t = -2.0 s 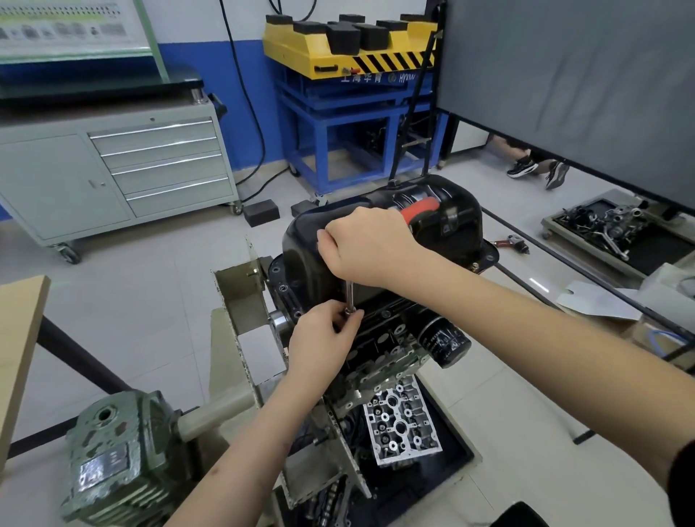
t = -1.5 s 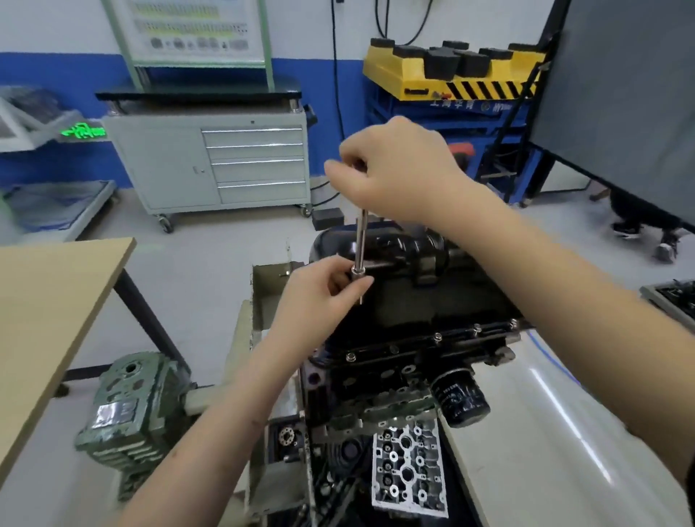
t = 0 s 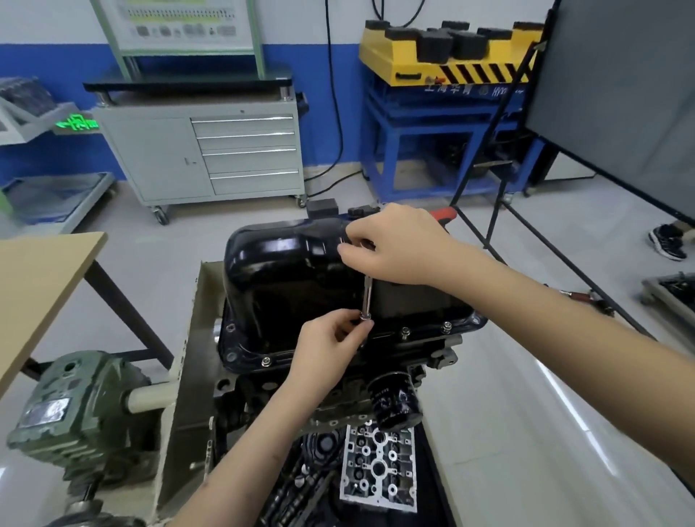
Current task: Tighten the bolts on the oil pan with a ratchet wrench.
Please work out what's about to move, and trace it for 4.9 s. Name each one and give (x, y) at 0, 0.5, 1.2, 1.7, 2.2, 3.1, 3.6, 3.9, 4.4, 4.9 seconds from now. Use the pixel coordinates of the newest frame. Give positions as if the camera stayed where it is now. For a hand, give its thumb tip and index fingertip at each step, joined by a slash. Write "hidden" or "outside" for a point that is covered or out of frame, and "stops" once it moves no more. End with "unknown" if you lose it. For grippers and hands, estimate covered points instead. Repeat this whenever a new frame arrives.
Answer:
red-handled ratchet wrench with extension: (371, 248) (369, 250) (377, 254) (373, 249) (361, 254) (365, 279) (349, 273) (344, 247) (373, 234) (373, 253)
left hand: (370, 320)/(371, 319) (370, 322)/(364, 329) (378, 318)/(368, 324) (374, 318)/(365, 326) (377, 322)/(364, 333) (375, 321)/(366, 326) (376, 318)/(362, 337) (377, 319)/(363, 336) (379, 317)/(366, 327) (375, 318)/(363, 328)
right hand: (337, 240)/(377, 251) (328, 263)/(353, 254) (369, 269)/(338, 247) (363, 266)/(340, 246) (345, 285)/(327, 256) (358, 283)/(324, 272) (337, 282)/(326, 266) (320, 255)/(360, 250) (358, 228)/(382, 235) (371, 258)/(346, 247)

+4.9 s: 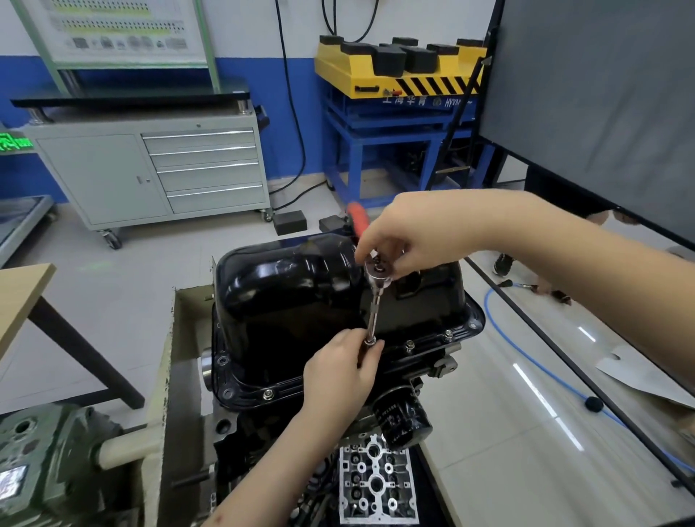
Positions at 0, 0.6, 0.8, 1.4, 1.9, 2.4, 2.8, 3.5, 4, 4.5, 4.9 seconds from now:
left hand: (381, 335)/(369, 346) (378, 336)/(368, 345) (382, 334)/(375, 334) (380, 330)/(373, 330) (380, 336)/(367, 356) (384, 342)/(366, 355) (381, 332)/(371, 343) stops
right hand: (380, 275)/(351, 265) (348, 299)/(348, 279) (375, 299)/(325, 290) (380, 300)/(334, 289) (350, 303)/(356, 274) (352, 309)/(367, 267) (384, 291)/(329, 281) (377, 299)/(335, 277) (381, 287)/(335, 277) (364, 292)/(341, 268) (359, 305)/(365, 268)

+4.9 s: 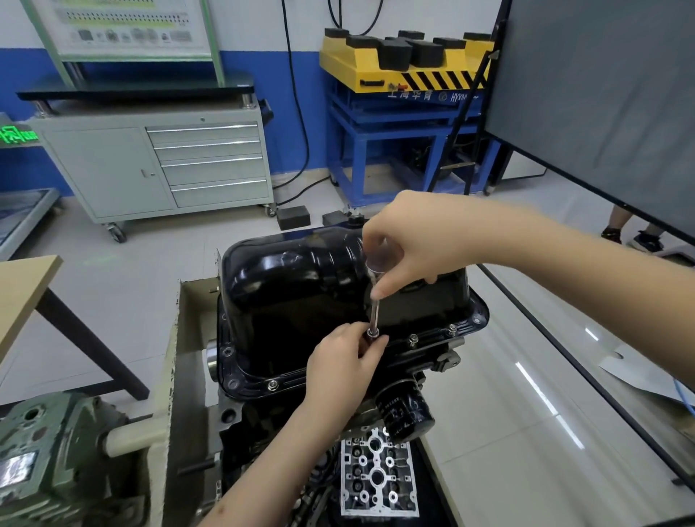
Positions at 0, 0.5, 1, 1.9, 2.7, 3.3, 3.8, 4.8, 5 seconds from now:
red-handled ratchet wrench with extension: (378, 261) (373, 262) (390, 268) (381, 266) (380, 267) (385, 266) (380, 268) (388, 277) (385, 279)
left hand: (385, 330)/(374, 341) (381, 325)/(372, 339) (386, 327)/(378, 327) (383, 328)/(369, 344) (383, 326)/(372, 337) (384, 328)/(375, 333) (385, 329)/(370, 341) (386, 334)/(376, 347) (385, 333)/(372, 351)
right hand: (364, 297)/(370, 260) (358, 284)/(390, 250) (396, 287)/(351, 269) (370, 297)/(354, 260) (369, 299)/(336, 265) (390, 284)/(362, 268) (358, 296)/(407, 259) (380, 284)/(361, 284) (378, 307)/(374, 269)

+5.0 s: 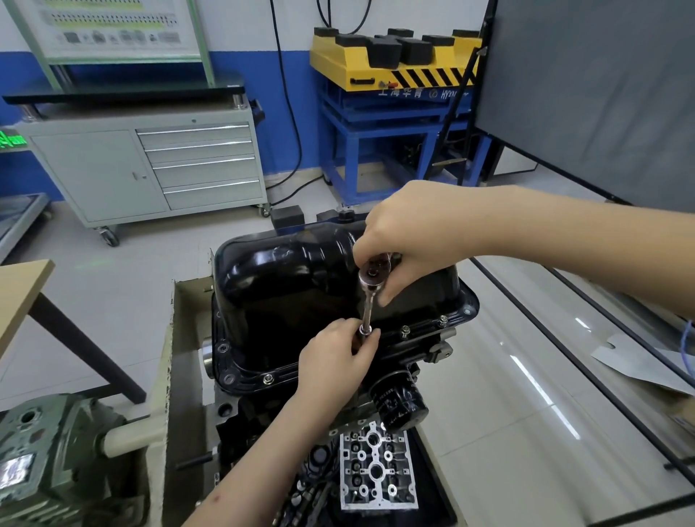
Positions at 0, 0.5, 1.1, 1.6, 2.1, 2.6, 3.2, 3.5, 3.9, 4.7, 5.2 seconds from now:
red-handled ratchet wrench with extension: (375, 272) (382, 266) (383, 266) (378, 256) (371, 261) (376, 261) (369, 267) (365, 267) (366, 258) (367, 266) (374, 261)
left hand: (377, 325)/(364, 343) (375, 320)/(366, 330) (373, 319)/(361, 333) (378, 321)/(364, 335) (372, 323)/(362, 331) (373, 318)/(364, 328) (370, 318)/(361, 331) stops
right hand: (367, 298)/(364, 261) (379, 275)/(359, 276) (382, 269)/(362, 273) (358, 283)/(385, 256) (363, 282)/(363, 260) (375, 270)/(350, 269) (367, 278)/(351, 267) (361, 287)/(364, 260) (345, 277)/(391, 252) (364, 281)/(374, 268) (355, 282)/(402, 256)

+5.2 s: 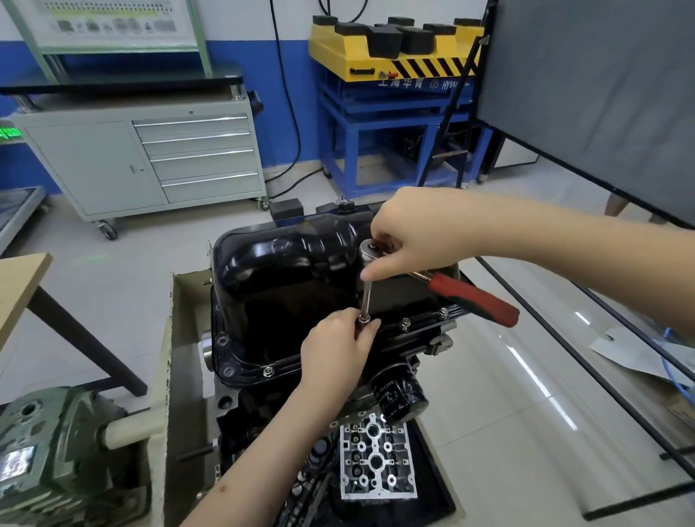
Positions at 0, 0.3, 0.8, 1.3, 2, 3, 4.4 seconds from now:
red-handled ratchet wrench with extension: (375, 252) (381, 256) (372, 259) (369, 253) (373, 254) (379, 254) (398, 212)
left hand: (377, 312)/(360, 328) (372, 311)/(363, 319) (372, 310)/(360, 328) (374, 311)/(361, 324) (373, 311)/(361, 321) (372, 313)/(361, 322) (369, 329)/(358, 323)
right hand: (355, 273)/(403, 247) (379, 264)/(350, 262) (368, 277)/(377, 262) (351, 275)/(397, 251) (355, 274)/(402, 250) (377, 268)/(369, 259) (383, 226)/(394, 213)

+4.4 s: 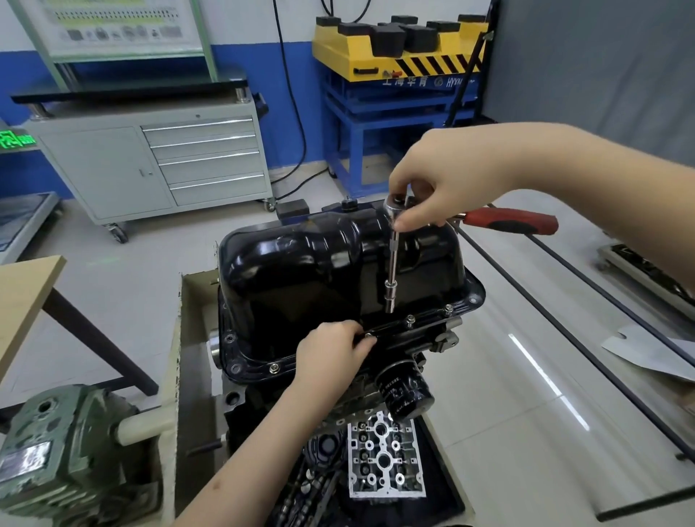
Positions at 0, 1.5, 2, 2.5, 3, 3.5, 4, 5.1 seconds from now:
red-handled ratchet wrench with extension: (400, 209) (380, 246) (378, 247) (372, 254) (379, 258) (370, 258) (364, 258) (374, 247)
left hand: (374, 326)/(363, 321) (378, 316)/(376, 319) (381, 312)/(368, 322) stops
right hand: (385, 222)/(396, 209) (376, 263)/(374, 255) (365, 266)/(395, 240) (367, 277)/(381, 253) (380, 271)/(362, 259) (364, 274)/(379, 261) (351, 278)/(373, 244) (359, 266)/(388, 245)

